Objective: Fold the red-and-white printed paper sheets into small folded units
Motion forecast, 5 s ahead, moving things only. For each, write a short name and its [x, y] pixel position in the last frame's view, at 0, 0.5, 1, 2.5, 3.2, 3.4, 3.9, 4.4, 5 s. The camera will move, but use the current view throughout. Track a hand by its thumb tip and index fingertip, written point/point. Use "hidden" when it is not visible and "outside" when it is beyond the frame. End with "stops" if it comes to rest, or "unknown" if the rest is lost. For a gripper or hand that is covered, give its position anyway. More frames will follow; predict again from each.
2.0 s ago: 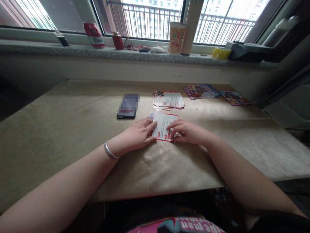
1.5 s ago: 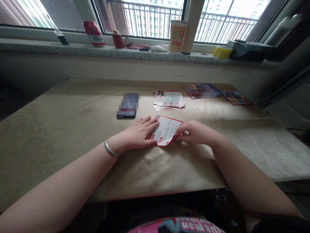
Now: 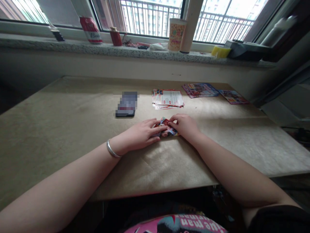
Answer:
left hand: [160, 138]/[167, 128] [160, 136]/[165, 126] [158, 134]/[162, 126] [162, 136]/[165, 123] [159, 131]/[163, 121] [160, 133]/[164, 122] unknown
right hand: [169, 123]/[170, 124] [171, 127]/[171, 127] [169, 132]/[165, 126] [169, 132]/[164, 124] [169, 130]/[165, 122] [171, 129]/[166, 122] [171, 129]/[167, 122] [170, 131]/[163, 125] [168, 133]/[162, 132]

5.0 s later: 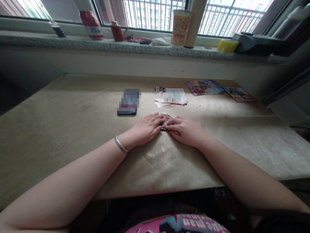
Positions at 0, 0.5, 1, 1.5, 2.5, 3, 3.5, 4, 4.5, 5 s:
red-and-white printed paper sheet: [166, 122] [166, 123] [167, 123] [167, 118] [167, 118] [168, 119] [168, 118] [168, 119] [169, 118] [168, 116]
left hand: [162, 127]/[166, 120] [163, 128]/[165, 121] [163, 128]/[166, 120] [162, 126]/[167, 126] [162, 127]/[167, 127] [162, 128]/[167, 127] [163, 128]/[169, 126] [162, 129]/[169, 126] [163, 131]/[169, 125] [164, 133]/[170, 123]
right hand: [171, 132]/[164, 131] [170, 131]/[165, 132] [173, 129]/[168, 132] [174, 125]/[169, 128] [176, 126]/[171, 128] [179, 124]/[175, 128] [188, 123]/[183, 127] [193, 123]/[186, 127] [191, 117]/[185, 119] [176, 124]/[170, 125]

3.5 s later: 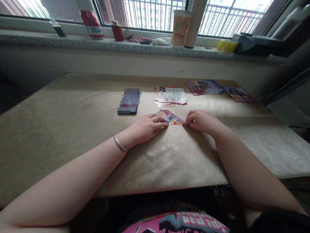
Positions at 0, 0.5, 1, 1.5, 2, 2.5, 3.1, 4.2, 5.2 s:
left hand: [163, 128]/[169, 125] [162, 128]/[169, 125] [163, 130]/[169, 124] [164, 132]/[170, 122] [159, 124]/[160, 124] [149, 120]/[147, 124] [145, 117]/[141, 119] [158, 121]/[155, 123] [158, 119]/[154, 122]
right hand: [187, 123]/[183, 126] [193, 123]/[186, 126] [191, 116]/[185, 118] [176, 124]/[170, 124] [176, 124]/[170, 125] [175, 124]/[170, 125] [175, 124]/[171, 126] [171, 124]/[169, 125] [176, 121]/[175, 123]

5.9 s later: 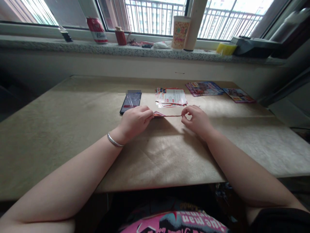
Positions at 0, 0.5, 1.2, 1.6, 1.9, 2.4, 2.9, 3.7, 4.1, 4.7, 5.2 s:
red-and-white printed paper sheet: [160, 115] [164, 116] [165, 120] [167, 117] [167, 118] [169, 118] [170, 118] [166, 121] stops
left hand: [152, 115]/[150, 119] [158, 119]/[157, 120] [164, 124]/[161, 125] [159, 120]/[156, 123] [155, 120]/[152, 122] [152, 120]/[149, 123] [149, 120]/[147, 121] [158, 130]/[162, 119] [158, 130]/[164, 123] [161, 129]/[159, 113] [164, 125]/[160, 112]
right hand: [184, 117]/[184, 117] [174, 118]/[174, 119] [169, 124]/[169, 127] [179, 120]/[179, 122] [179, 122]/[179, 124] [183, 121]/[182, 123] [183, 122]/[183, 124] [176, 121]/[174, 114] [176, 121]/[174, 114] [168, 125]/[168, 114] [167, 126]/[168, 112]

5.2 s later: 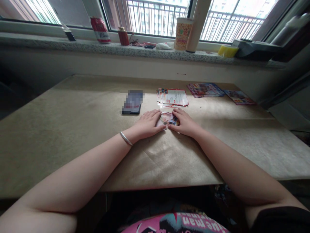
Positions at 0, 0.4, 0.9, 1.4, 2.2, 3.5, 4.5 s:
red-and-white printed paper sheet: [167, 120] [165, 123] [165, 125] [164, 126] [165, 128] [168, 121] [169, 125]
left hand: [166, 125]/[161, 112] [165, 122]/[162, 113] [164, 121]/[160, 115] [161, 119]/[162, 117] [158, 125]/[168, 123] [164, 133]/[169, 124] [166, 135]/[168, 122]
right hand: [168, 127]/[170, 113] [167, 130]/[166, 115] [167, 130]/[164, 117] [168, 128]/[165, 117] [169, 121]/[166, 122] [182, 115]/[180, 117] [177, 122]/[174, 120]

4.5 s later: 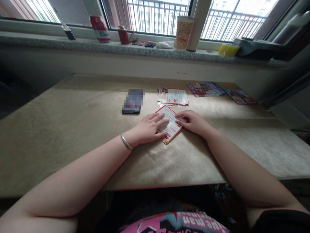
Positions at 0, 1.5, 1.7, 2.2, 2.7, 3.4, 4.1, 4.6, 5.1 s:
left hand: [167, 134]/[168, 121] [160, 134]/[165, 128] [160, 131]/[163, 131] [160, 123]/[164, 113] [163, 125]/[167, 121] [167, 129]/[170, 122] [165, 125]/[168, 120] [164, 123]/[167, 118] [164, 127]/[168, 119]
right hand: [177, 122]/[175, 119] [179, 132]/[177, 133] [180, 129]/[180, 132] [179, 124]/[181, 127] [177, 120]/[179, 123] [171, 127]/[171, 120] [175, 125]/[170, 121] [172, 128]/[167, 120] [172, 130]/[166, 122]

